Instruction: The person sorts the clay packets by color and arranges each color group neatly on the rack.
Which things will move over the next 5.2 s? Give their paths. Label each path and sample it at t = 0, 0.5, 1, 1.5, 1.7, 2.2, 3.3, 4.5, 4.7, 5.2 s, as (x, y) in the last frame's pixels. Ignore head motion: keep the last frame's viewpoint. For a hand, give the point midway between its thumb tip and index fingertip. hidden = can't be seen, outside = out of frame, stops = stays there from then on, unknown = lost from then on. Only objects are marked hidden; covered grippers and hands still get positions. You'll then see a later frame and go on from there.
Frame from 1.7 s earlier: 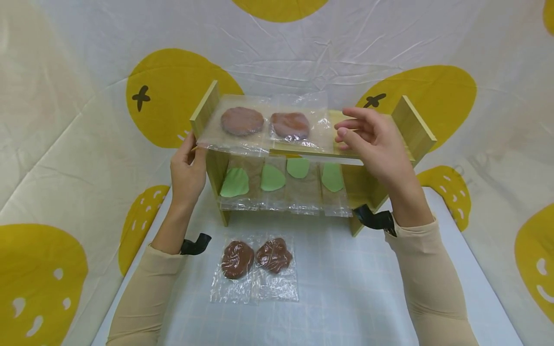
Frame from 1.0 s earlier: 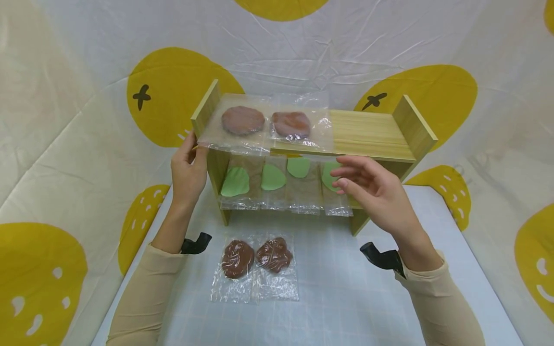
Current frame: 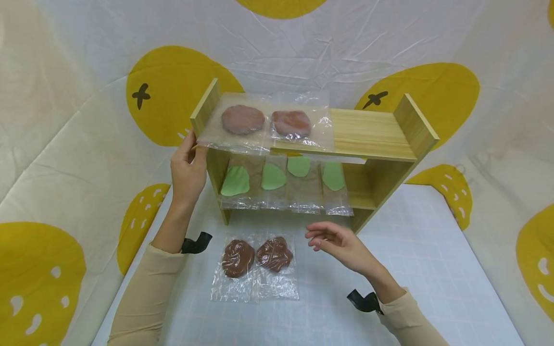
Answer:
lumpy brown clay packet: (275, 261) (275, 261) (275, 261) (275, 261) (275, 261) (273, 261) (274, 258) (282, 268) (284, 268) (294, 262)
right hand: (312, 239) (307, 241) (302, 240) (295, 240) (293, 242) (291, 246) (284, 249) (294, 253) (297, 253) (310, 246)

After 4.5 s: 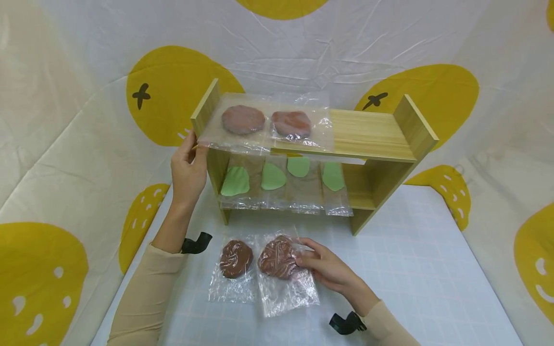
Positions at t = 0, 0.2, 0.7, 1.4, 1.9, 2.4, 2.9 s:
lumpy brown clay packet: (282, 268) (284, 268) (294, 262) (320, 238) (339, 217) (368, 169) (370, 112)
right hand: (294, 253) (297, 253) (310, 246) (340, 220) (362, 200) (401, 153) (396, 101)

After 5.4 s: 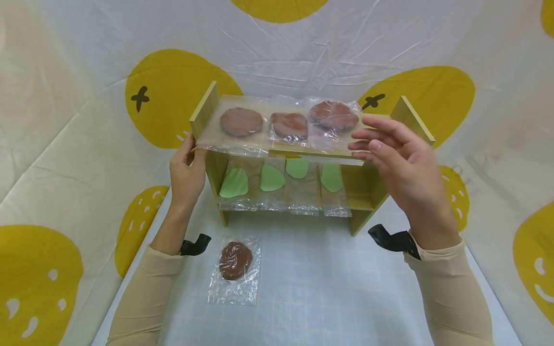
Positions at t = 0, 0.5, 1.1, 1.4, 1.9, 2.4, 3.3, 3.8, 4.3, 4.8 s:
right hand: (369, 131) (346, 172) (309, 206) (294, 223) (278, 238) (277, 238) (268, 240) (260, 242) (253, 248) (252, 248)

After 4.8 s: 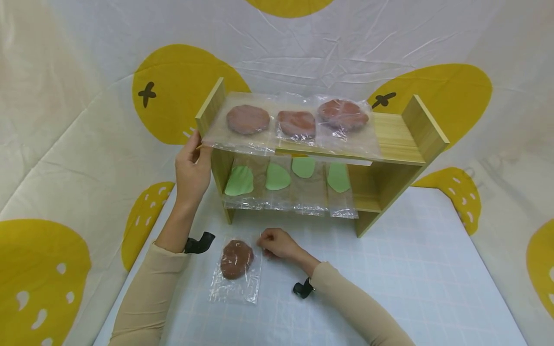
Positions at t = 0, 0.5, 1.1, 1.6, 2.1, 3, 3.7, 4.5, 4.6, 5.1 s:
round brown clay packet: (236, 266) (240, 263) (241, 262) (243, 263) (247, 262) (269, 264) (289, 253) (344, 214) (351, 209) (382, 159)
right hand: (256, 247) (258, 242) (253, 247) (252, 253) (257, 249) (280, 249) (302, 235) (366, 195) (373, 189) (412, 137)

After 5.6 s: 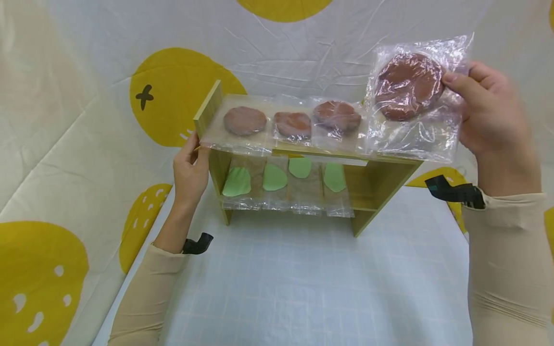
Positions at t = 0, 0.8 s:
round brown clay packet: (413, 94) (389, 112)
right hand: (444, 73) (407, 88)

